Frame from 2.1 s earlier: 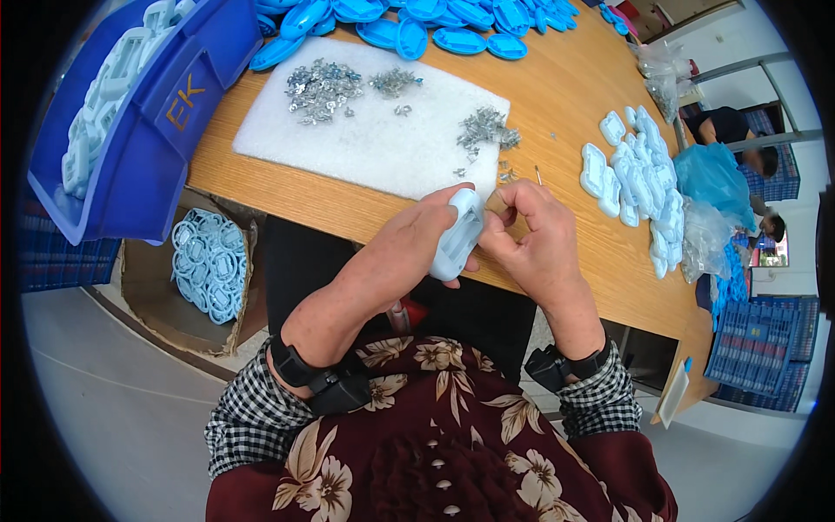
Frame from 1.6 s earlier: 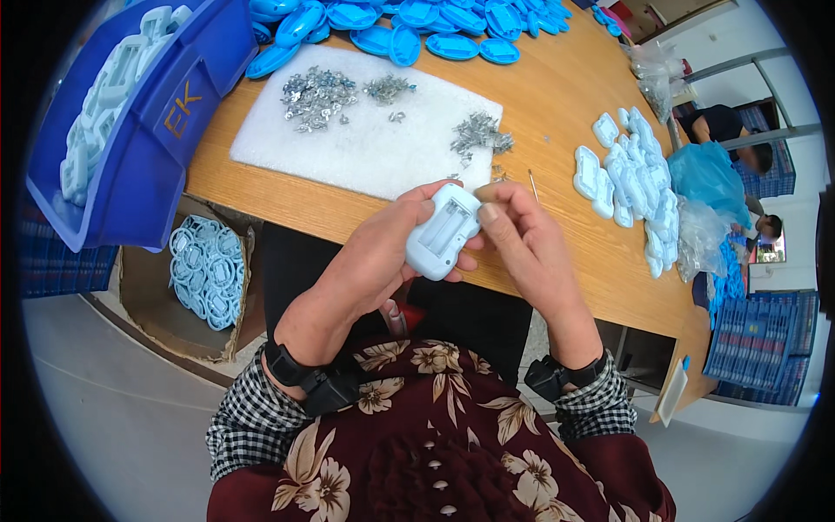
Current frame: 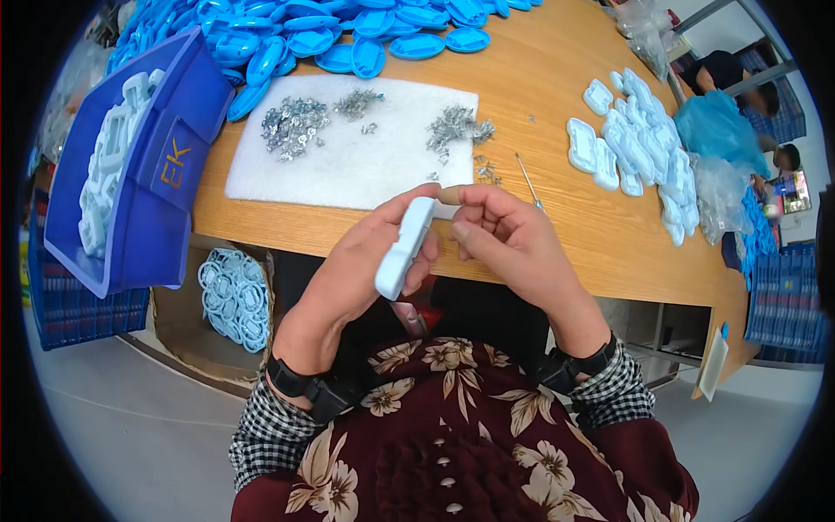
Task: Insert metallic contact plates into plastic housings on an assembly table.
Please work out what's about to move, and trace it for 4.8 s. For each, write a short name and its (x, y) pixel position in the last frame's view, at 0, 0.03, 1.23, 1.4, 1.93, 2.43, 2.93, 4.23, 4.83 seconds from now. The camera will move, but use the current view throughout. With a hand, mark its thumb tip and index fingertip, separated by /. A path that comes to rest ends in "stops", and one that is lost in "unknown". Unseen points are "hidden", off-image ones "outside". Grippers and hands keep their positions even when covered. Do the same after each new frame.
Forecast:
light blue plastic housing: (406, 248) (402, 247) (368, 239) (344, 227) (349, 224) (345, 207) (388, 253) (366, 216) (378, 220)
small metal contact plate: hidden hidden hidden hidden (435, 175) hidden hidden (408, 213) (397, 194)
left hand: (404, 221)/(436, 196) (402, 219)/(436, 196) (362, 208)/(387, 175) (314, 190)/(356, 168) (312, 185)/(368, 165) (289, 181)/(347, 140) (396, 254)/(412, 210) (396, 214)/(391, 174) (345, 179)/(400, 177)
right hand: (454, 233)/(443, 205) (451, 234)/(441, 206) (419, 253)/(414, 240) (458, 194)/(462, 183) (449, 178)/(450, 162) (377, 237)/(373, 223) (431, 211)/(426, 184) (423, 220)/(426, 208) (403, 202)/(407, 191)

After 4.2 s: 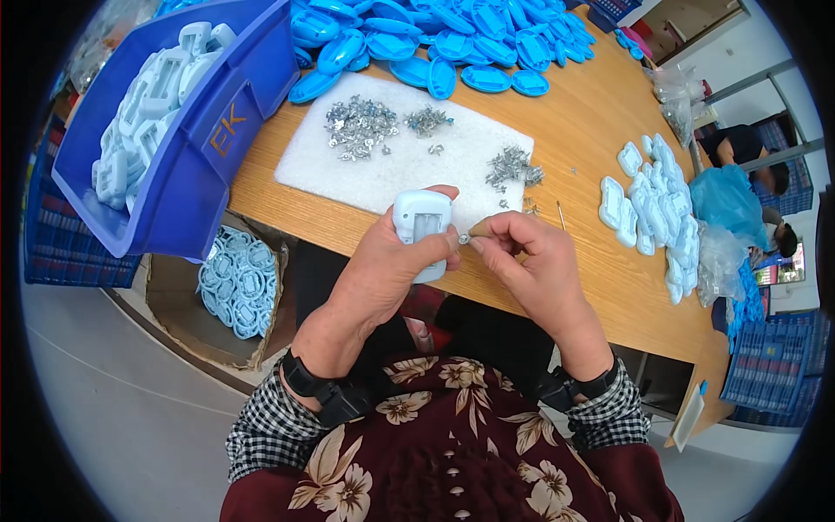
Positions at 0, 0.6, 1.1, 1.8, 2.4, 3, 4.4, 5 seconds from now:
light blue plastic housing: (423, 234) (430, 239) (435, 246) (449, 268) (441, 277) (351, 251) (412, 241) (411, 242)
small metal contact plate: (465, 239) (460, 219) hidden hidden hidden hidden hidden hidden
left hand: (457, 239)/(451, 198) (408, 193)/(456, 202) (422, 199)/(455, 204) (441, 238)/(459, 219) (451, 247)/(477, 267) (348, 231)/(374, 206) (433, 236)/(437, 204) (434, 237)/(432, 202)
right hand: (478, 248)/(482, 237) (464, 228)/(469, 219) (458, 222)/(459, 212) (473, 241)/(463, 234) (478, 262)/(485, 257) (401, 157)/(404, 147) (580, 178)/(575, 180) (560, 205)/(558, 197)

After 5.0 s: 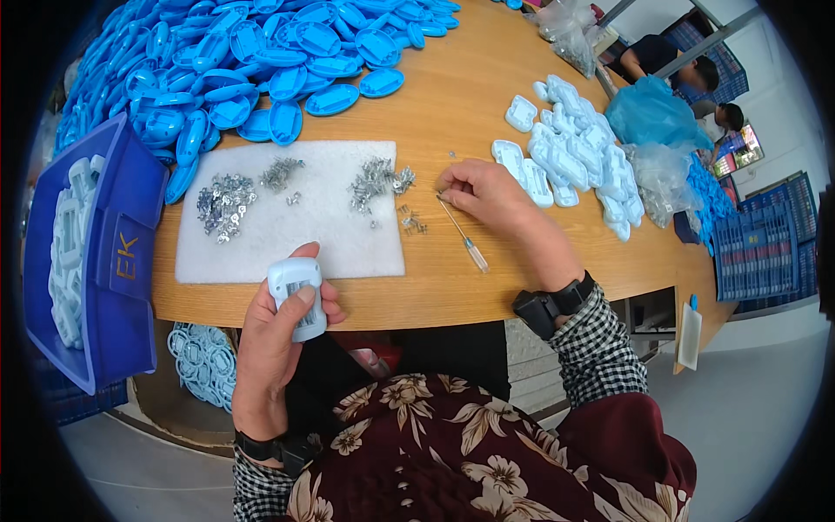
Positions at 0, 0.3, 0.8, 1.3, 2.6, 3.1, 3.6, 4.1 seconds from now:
light blue plastic housing: (298, 298) (296, 298) (297, 298) (300, 298) (297, 301) (289, 296) (291, 294) (361, 297)
left hand: (311, 288)/(310, 250) (310, 287)/(308, 250) (310, 288)/(308, 251) (310, 289)/(314, 253) (310, 291)/(313, 255) (301, 283)/(302, 249) (303, 284)/(300, 248) (383, 293)/(372, 256)
right hand: (449, 195)/(446, 187) (454, 170)/(456, 170) (473, 153)/(471, 145) (429, 149)/(416, 144) (509, 288)/(508, 248) (509, 266)/(508, 241) (492, 322)/(497, 305) (425, 314)/(439, 313)

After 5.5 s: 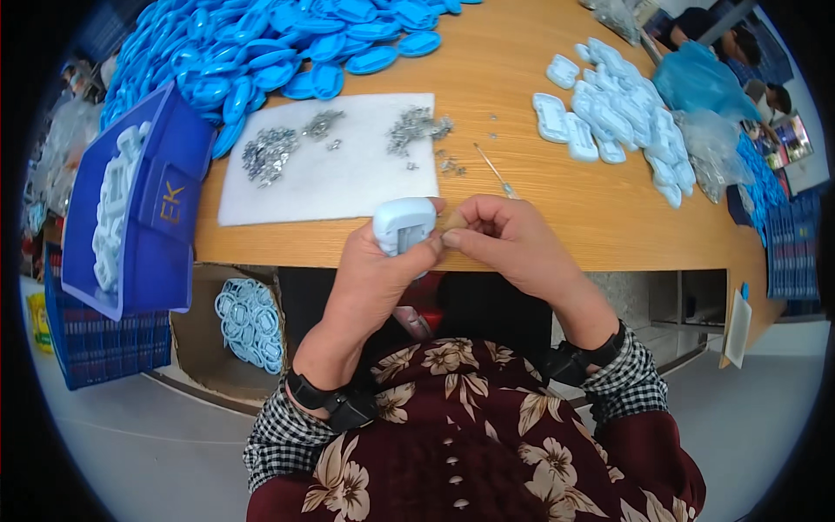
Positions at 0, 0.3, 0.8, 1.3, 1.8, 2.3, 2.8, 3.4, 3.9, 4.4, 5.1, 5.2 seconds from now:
light blue plastic housing: (406, 235) (410, 241) (416, 241) (426, 241) (431, 254) (403, 260) (331, 248) hidden hidden hidden hidden hidden
light blue plastic housing: (551, 117) (551, 117) (551, 117) (551, 117) (551, 117) (551, 117) (551, 117) (551, 117) (551, 117) (550, 113) (321, 220) (313, 222)
small metal contact plate: (440, 235) (436, 208) hidden hidden hidden hidden hidden hidden hidden hidden hidden hidden
left hand: (434, 236)/(433, 207) (380, 200)/(433, 196) (386, 199)/(433, 203) (393, 201)/(428, 195) (415, 234)/(418, 201) (401, 227)/(434, 227) (318, 213)/(386, 197) (51, 196)/(52, 188) (375, 268)/(380, 253) (413, 248)/(421, 239) (325, 212)/(348, 183) (321, 215)/(342, 182)
right hand: (450, 235)/(450, 237) (445, 209)/(439, 209) (436, 224)/(434, 210) (444, 206)/(431, 201) (444, 224)/(435, 216) (429, 228)/(424, 222) (461, 213)/(456, 206) (508, 208)/(502, 205) (575, 164)/(579, 153) (553, 147)/(558, 141) (465, 178)/(468, 168) (447, 171)/(447, 160)

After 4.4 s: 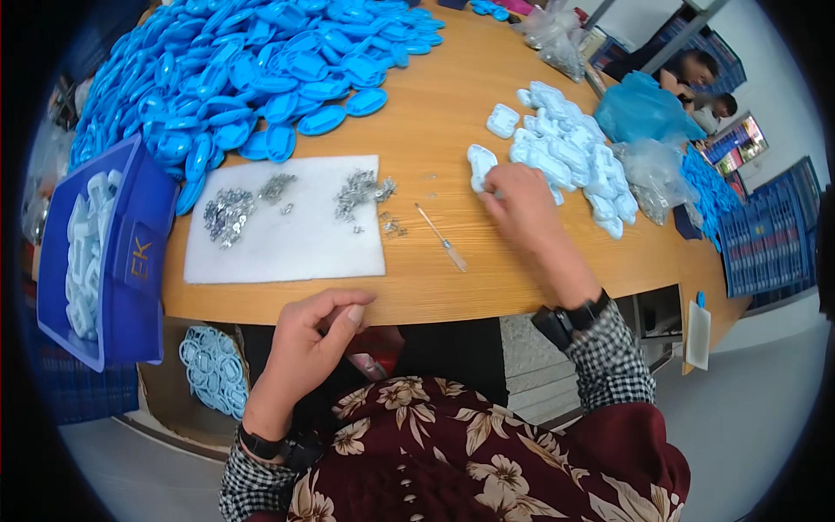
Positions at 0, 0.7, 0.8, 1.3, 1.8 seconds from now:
light blue plastic housing: (483, 168) (275, 287) (268, 289) (275, 258) (278, 266)
small metal contact plate: hidden (382, 228) (372, 232) (318, 252) (312, 263)
left hand: (357, 310)/(365, 300) (276, 280)/(296, 250) (273, 283)/(290, 249) (302, 269)/(304, 235) (301, 269)/(305, 237)
right hand: (487, 199)/(491, 194) (402, 241)/(404, 231) (385, 234)/(385, 224) (330, 256)/(340, 245) (321, 264)/(330, 258)

